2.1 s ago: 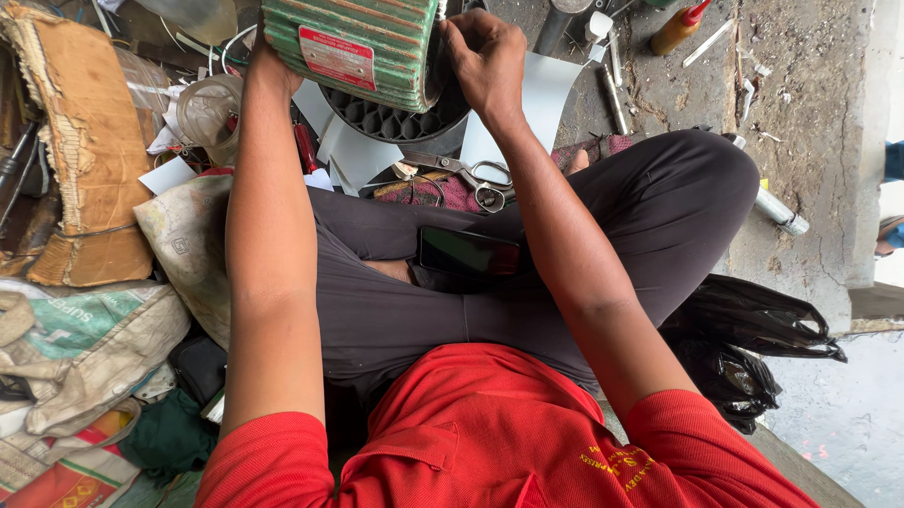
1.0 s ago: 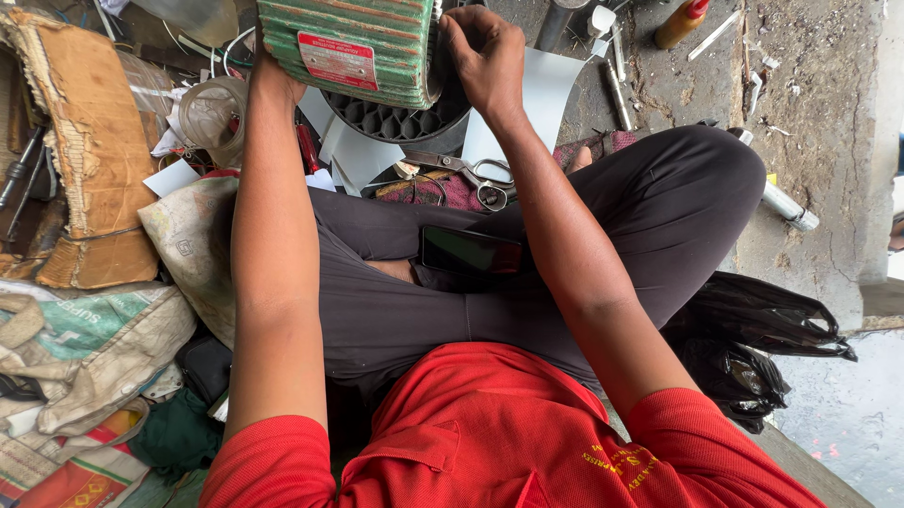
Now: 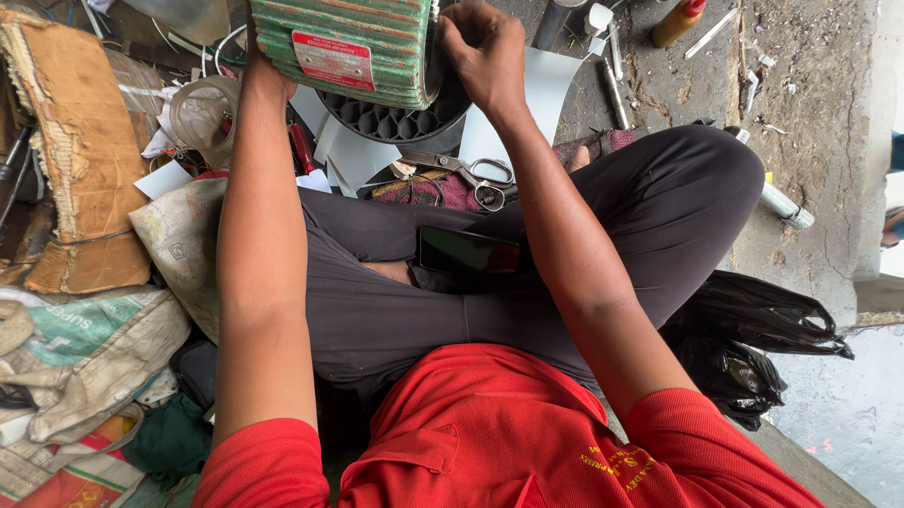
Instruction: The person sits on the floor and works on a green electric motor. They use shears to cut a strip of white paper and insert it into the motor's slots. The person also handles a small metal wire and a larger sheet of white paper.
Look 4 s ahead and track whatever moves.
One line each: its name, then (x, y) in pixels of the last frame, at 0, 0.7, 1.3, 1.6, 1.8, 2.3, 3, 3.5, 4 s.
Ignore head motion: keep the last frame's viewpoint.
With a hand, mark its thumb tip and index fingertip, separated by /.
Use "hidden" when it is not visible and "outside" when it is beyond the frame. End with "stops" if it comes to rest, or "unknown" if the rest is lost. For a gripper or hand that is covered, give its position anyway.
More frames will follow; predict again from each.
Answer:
metal shears: (460, 169) (460, 169) (460, 169) (457, 163) (452, 166) (444, 169) (443, 188) (417, 213) (417, 213)
large white paper sheet: (347, 148) (347, 148) (347, 148) (340, 138) (329, 128) (305, 130) (207, 208) (175, 287) (133, 353)
small white paper strip: hidden hidden hidden hidden hidden hidden hidden (346, 189) (338, 230)
left hand: outside (266, 1)/(296, 11) (368, 139)/(337, 113) (367, 132)/(346, 125) (372, 151)/(359, 145) (375, 165)/(371, 153) (221, 208)/(207, 204) (199, 302)/(179, 302) (225, 315)/(192, 302)
right hand: (443, 22)/(443, 21) (444, 20)/(444, 19) (514, 132)/(522, 124) (482, 163)/(481, 153) (485, 168)/(483, 153) (486, 167)/(480, 152) (521, 173)/(517, 143) (438, 183)/(416, 158) (372, 262)/(363, 260)

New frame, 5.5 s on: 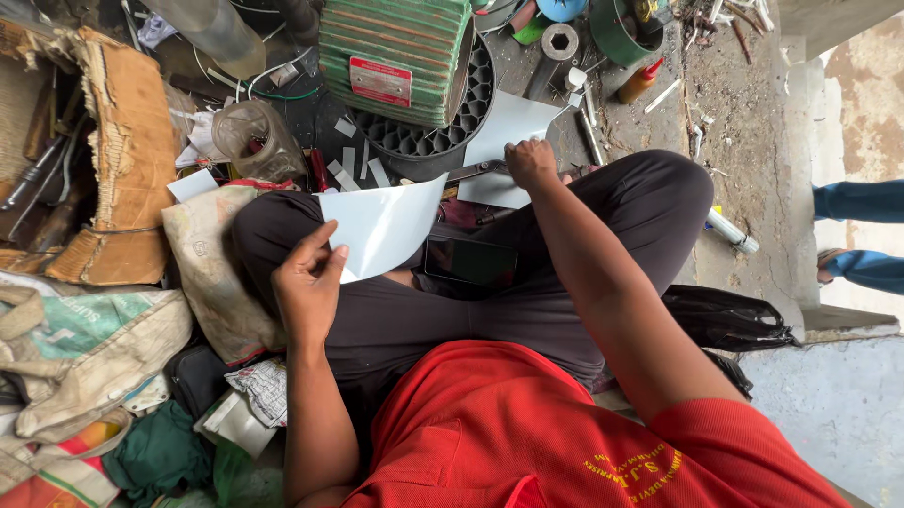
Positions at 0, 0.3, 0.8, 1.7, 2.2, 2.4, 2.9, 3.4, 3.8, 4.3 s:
metal shears: (483, 168) (482, 167) (538, 208) (477, 213) stops
large white paper sheet: (381, 226) (389, 270) (459, 58) (467, 125) (467, 131) (467, 134) (464, 141) (478, 144) stops
left hand: (345, 251)/(333, 225) (355, 299)/(340, 263) (406, 144)/(359, 91) (450, 190)/(410, 114) (455, 196)/(414, 119) (458, 196)/(418, 117) (462, 199)/(421, 119) stops
right hand: (513, 154)/(517, 159) (520, 164)/(520, 166) (561, 271)/(570, 195) (465, 288)/(475, 232) (468, 279)/(476, 226) (472, 280)/(475, 226) (477, 283)/(473, 224) (483, 285)/(474, 227) (483, 285)/(476, 227) (475, 278)/(478, 228)

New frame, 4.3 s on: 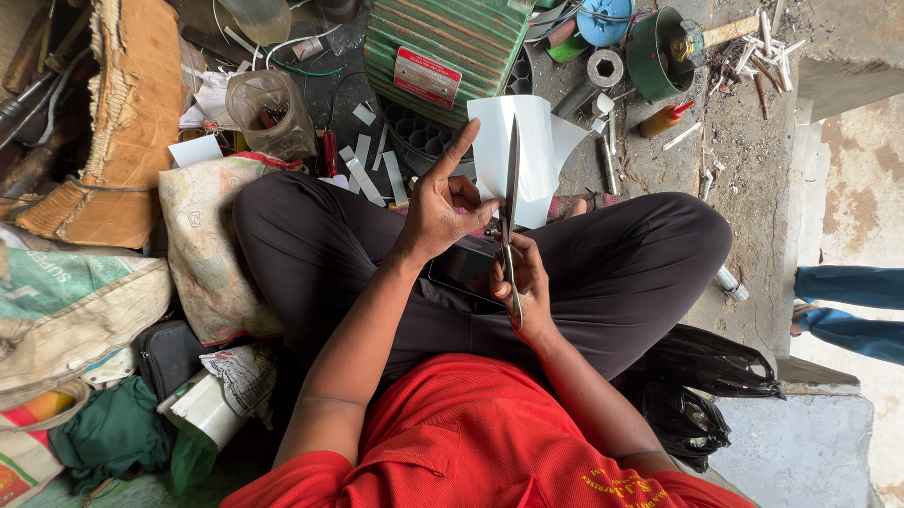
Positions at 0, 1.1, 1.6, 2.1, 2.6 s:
large white paper sheet: (513, 152) (529, 156) (558, 156) stops
left hand: (496, 208)/(472, 122) (503, 218)/(484, 131) (507, 222)/(490, 134) (514, 226)/(496, 143) (513, 231)/(498, 146)
right hand: (495, 285)/(500, 237) (500, 288)/(504, 236) (508, 291)/(509, 235) stops

